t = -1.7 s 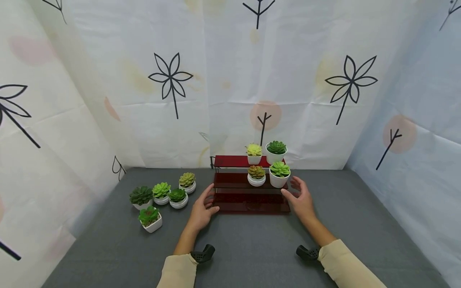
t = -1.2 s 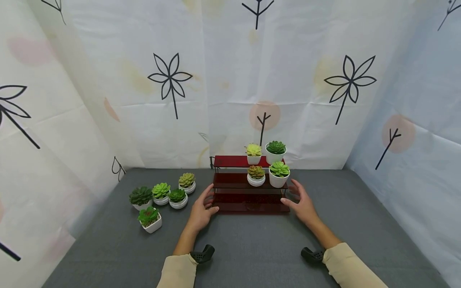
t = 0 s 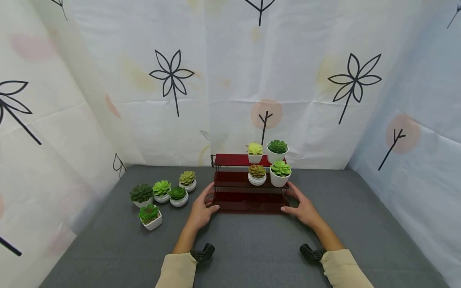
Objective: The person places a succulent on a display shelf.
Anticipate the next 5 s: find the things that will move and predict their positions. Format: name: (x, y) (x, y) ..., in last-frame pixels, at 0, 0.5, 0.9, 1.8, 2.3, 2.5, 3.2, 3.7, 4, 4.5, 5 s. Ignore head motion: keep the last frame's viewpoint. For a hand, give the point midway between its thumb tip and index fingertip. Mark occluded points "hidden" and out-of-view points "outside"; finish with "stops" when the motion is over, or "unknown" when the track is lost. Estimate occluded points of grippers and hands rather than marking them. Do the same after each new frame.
green succulent in square white pot: (151, 217) (151, 217) (151, 217) (151, 217) (151, 217) (151, 217) (153, 214) (159, 206) (159, 200) (182, 186) (200, 175)
left hand: (215, 195) (212, 194) (189, 188) (151, 199) (147, 212) (146, 217) (148, 216) (153, 207) (155, 201) (176, 186) (196, 176)

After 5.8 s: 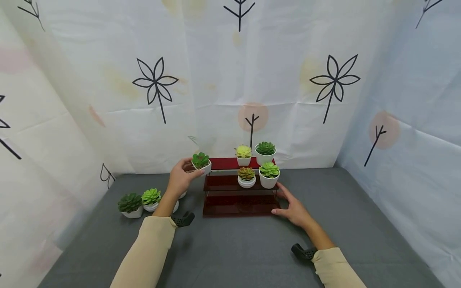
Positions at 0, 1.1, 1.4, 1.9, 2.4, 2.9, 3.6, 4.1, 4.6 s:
green succulent in square white pot: (202, 163) (218, 157) stops
left hand: (197, 165) (211, 157) (213, 157) (212, 157) (205, 164) (195, 178) (179, 204) (162, 209) (160, 210)

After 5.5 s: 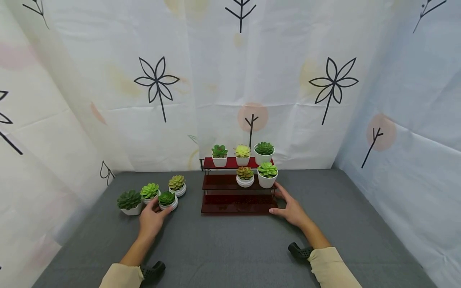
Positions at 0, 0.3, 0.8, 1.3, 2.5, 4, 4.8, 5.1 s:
small green succulent in round ribbed pot: (168, 201) (168, 201) (170, 202) (174, 198) (199, 183) (219, 178) stops
left hand: (162, 202) (163, 202) (166, 204) (170, 200) (196, 184) (215, 178) (212, 179) (206, 181)

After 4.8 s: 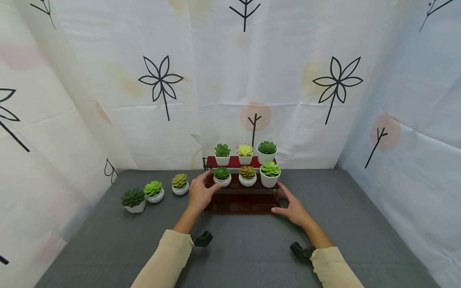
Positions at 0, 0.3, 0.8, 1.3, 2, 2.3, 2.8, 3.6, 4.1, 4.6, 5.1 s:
left hand: (215, 178) (209, 179) (189, 182) (167, 184) (138, 186) (133, 190) (127, 196) (130, 205) (126, 208) (124, 208) (129, 211)

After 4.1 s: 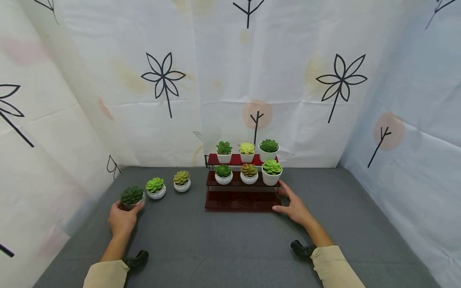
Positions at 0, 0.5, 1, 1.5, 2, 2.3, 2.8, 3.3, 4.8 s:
dark green succulent in angular white pot: (133, 198) (132, 198) (139, 201) (152, 200) (173, 200) (186, 198) (202, 198) (211, 197) (245, 195)
left hand: (128, 204) (126, 204) (131, 207) (146, 207) (167, 205) (180, 204) (196, 203) (205, 200) (239, 198)

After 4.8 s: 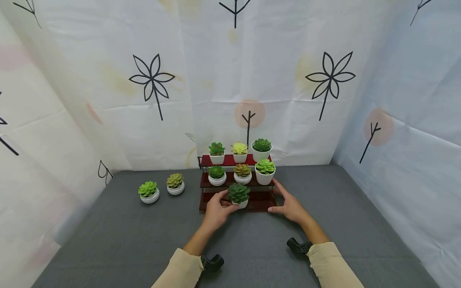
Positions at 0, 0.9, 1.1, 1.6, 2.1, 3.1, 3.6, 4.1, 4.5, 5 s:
dark green succulent in angular white pot: (239, 195) (254, 194) (257, 194) (263, 194) stops
left hand: (233, 199) (248, 198) (250, 198) (255, 198) (258, 197) (230, 197) (202, 192) (180, 193) (172, 192) (171, 187)

